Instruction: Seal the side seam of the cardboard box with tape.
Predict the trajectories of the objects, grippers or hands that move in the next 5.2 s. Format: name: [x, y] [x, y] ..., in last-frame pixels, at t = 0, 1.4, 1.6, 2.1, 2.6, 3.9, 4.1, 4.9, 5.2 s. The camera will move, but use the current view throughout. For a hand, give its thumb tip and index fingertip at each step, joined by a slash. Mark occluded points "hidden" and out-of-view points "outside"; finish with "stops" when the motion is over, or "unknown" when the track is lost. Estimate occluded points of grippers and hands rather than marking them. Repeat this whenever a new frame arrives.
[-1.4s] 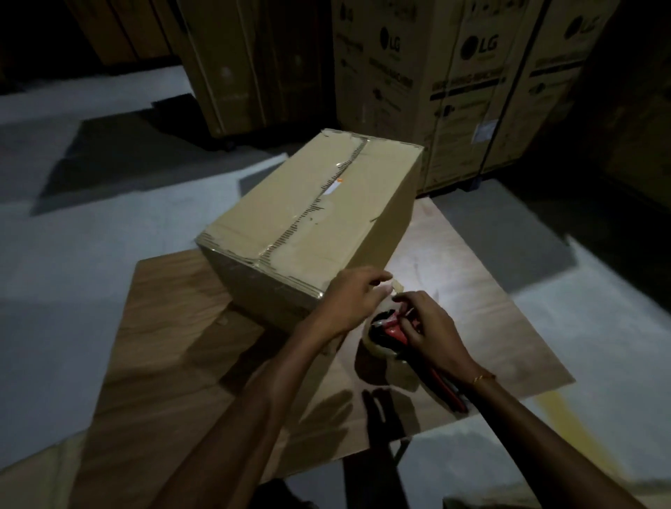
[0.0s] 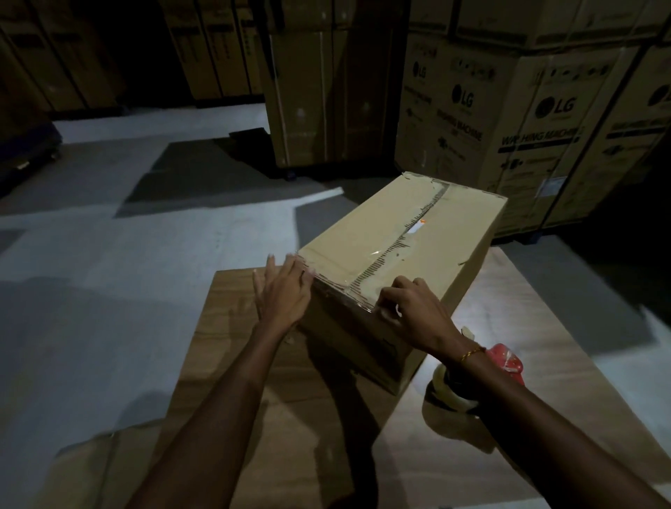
left hand: [309, 267]/[300, 256] [279, 259]/[289, 259] [296, 252]/[303, 254] [297, 253]/[302, 257] [306, 270]/[298, 256] [331, 288]/[327, 261] [345, 299]/[343, 266] [334, 319]/[363, 278] [331, 299]/[358, 270]
right hand: [377, 308]/[376, 309] [286, 254]/[306, 253] [318, 254]/[327, 261] [310, 276]/[321, 265] [312, 277]/[323, 267] [390, 324]/[396, 301] [399, 333]/[403, 311] [406, 340]/[424, 325] [430, 335]/[416, 300]

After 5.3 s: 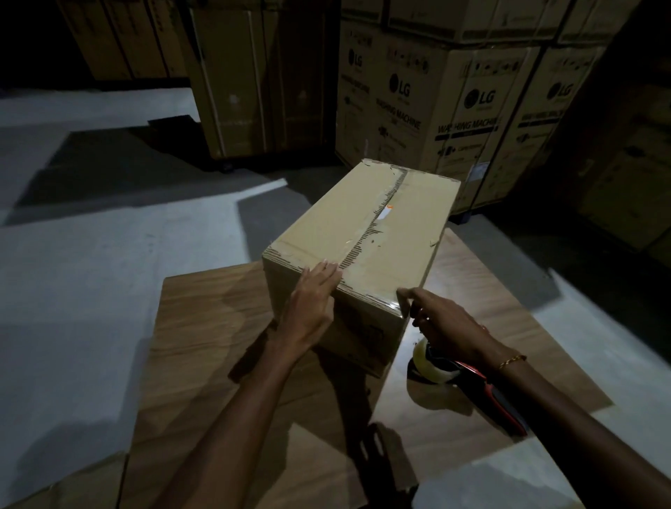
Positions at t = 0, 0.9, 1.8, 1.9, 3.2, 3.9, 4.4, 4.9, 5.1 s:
brown cardboard box: [362, 252] [352, 256] [348, 272] [346, 272] [270, 340] [246, 350] stops
left hand: [325, 293]/[338, 265] [347, 273]/[333, 253] [416, 220]/[397, 208] [416, 221]/[397, 209] [327, 200]/[320, 199] [295, 190]/[299, 192] [316, 195]/[314, 211] [312, 195]/[304, 208] [327, 214]/[306, 206]
right hand: [420, 319]/[399, 290] [373, 292]/[361, 278] [447, 202]/[453, 196] [445, 199]/[448, 196] [394, 235]/[395, 226] [387, 235]/[388, 224] [386, 235]/[388, 222] [383, 243]/[380, 226] [378, 248]/[375, 235]

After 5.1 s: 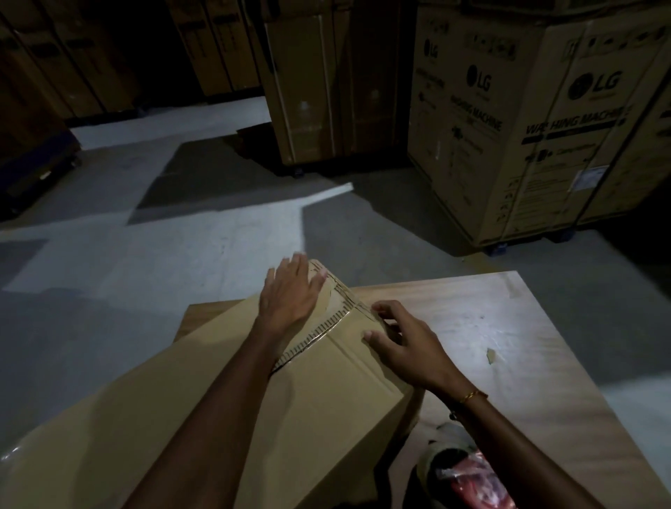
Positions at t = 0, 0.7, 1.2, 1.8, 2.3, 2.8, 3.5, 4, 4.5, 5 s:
red and black tape dispenser: [463, 477] [463, 477] [480, 461] [496, 400] [485, 283] [471, 256] [448, 254] [404, 294] [393, 299] [395, 300]
left hand: [322, 270]/[305, 254] [427, 411]/[415, 355] [444, 417]/[434, 377] [440, 392]/[415, 402] [427, 322]/[430, 335] [431, 300]/[448, 342] [360, 268]/[365, 272] [295, 266]/[300, 275] [301, 267]/[306, 274] [304, 267]/[308, 273]
right hand: [367, 330]/[369, 307] [431, 410]/[420, 411] outside/[508, 485] [516, 475]/[539, 429] [517, 337]/[544, 314] [502, 321]/[529, 286] [461, 336]/[496, 280] [403, 359]/[426, 309] [387, 356]/[409, 307] [387, 355]/[409, 307]

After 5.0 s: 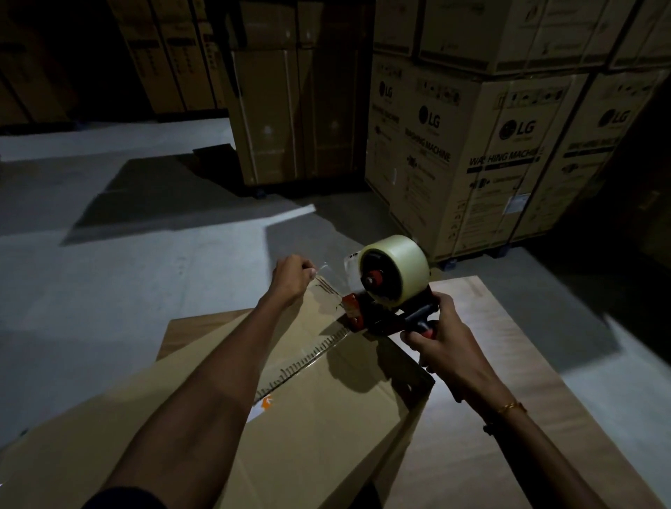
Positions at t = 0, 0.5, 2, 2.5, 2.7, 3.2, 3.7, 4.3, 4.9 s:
brown cardboard box: [246, 415] [246, 415] [246, 415] [246, 415] [246, 415] [246, 415] [246, 415] [246, 415] [217, 454]
red and black tape dispenser: [391, 298] [395, 292] [393, 306] [390, 308] [391, 307] [387, 304] [407, 321] [405, 319] [413, 330]
left hand: [310, 270]/[314, 276] [308, 268]/[313, 273] [310, 269]/[302, 267] [323, 256]/[312, 260] [339, 288]/[314, 287] [345, 318]/[323, 278] [362, 311]/[322, 278] [356, 333]/[333, 286] [363, 335]/[334, 287]
right hand: [405, 335]/[419, 294] [405, 332]/[421, 295] [408, 341]/[423, 295] [411, 342]/[423, 295] [410, 341]/[422, 294] [410, 341]/[421, 292] [435, 363]/[440, 309] [432, 358]/[434, 316] [442, 369]/[446, 323]

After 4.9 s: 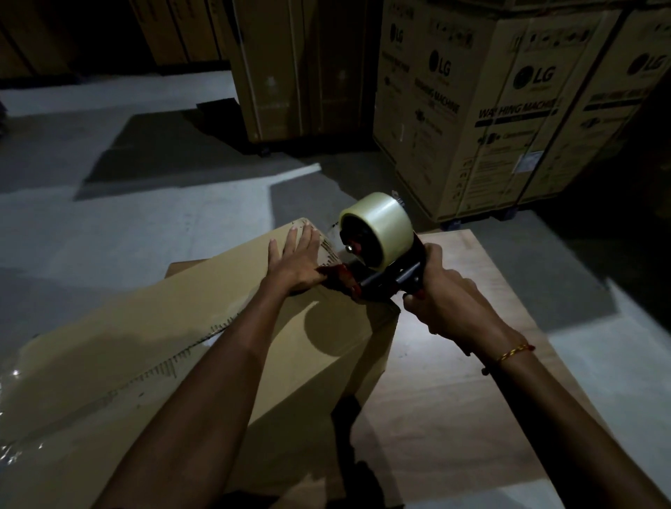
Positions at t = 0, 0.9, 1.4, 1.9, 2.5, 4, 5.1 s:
brown cardboard box: [204, 367] [205, 367] [201, 369] [212, 354] stops
red and black tape dispenser: [380, 260] [396, 273] [420, 290] [426, 301] [434, 314] [430, 312] [438, 329]
left hand: [340, 271]/[315, 227] [352, 282]/[330, 240] [370, 286]/[338, 246] [377, 292]/[345, 250] [380, 302]/[355, 258] [469, 264]/[436, 253] [467, 317]/[430, 260]
right hand: [404, 296]/[411, 254] [423, 311]/[433, 269] [453, 332]/[461, 293] [462, 344]/[472, 307] [474, 357]/[484, 323] [465, 349]/[474, 321] [472, 369]/[478, 325]

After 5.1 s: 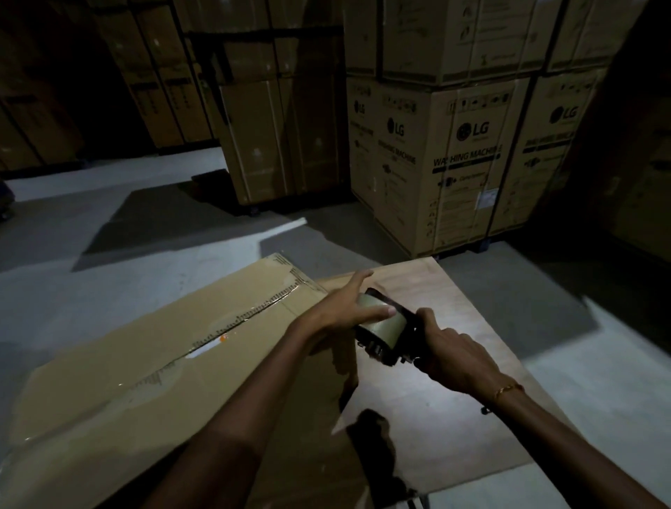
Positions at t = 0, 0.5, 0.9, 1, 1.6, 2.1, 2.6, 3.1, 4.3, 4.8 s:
red and black tape dispenser: [388, 330] [424, 368] [435, 374] [437, 376] [434, 371] stops
left hand: [398, 309]/[373, 271] [414, 393]/[401, 324] [419, 399]/[413, 331] [416, 399]/[414, 331] [389, 299]/[391, 289] [335, 317]/[333, 292] [292, 272]/[282, 258] [303, 269]/[288, 253] [336, 304]/[340, 301] [325, 289]/[325, 293]
right hand: [417, 358]/[416, 320] [453, 410]/[442, 357] [456, 405]/[449, 369] [455, 414]/[450, 371] [388, 343]/[386, 329] [340, 303]/[354, 289] [339, 305]/[355, 291] [355, 297]/[360, 299] [347, 291]/[345, 296] [339, 294]/[343, 300]

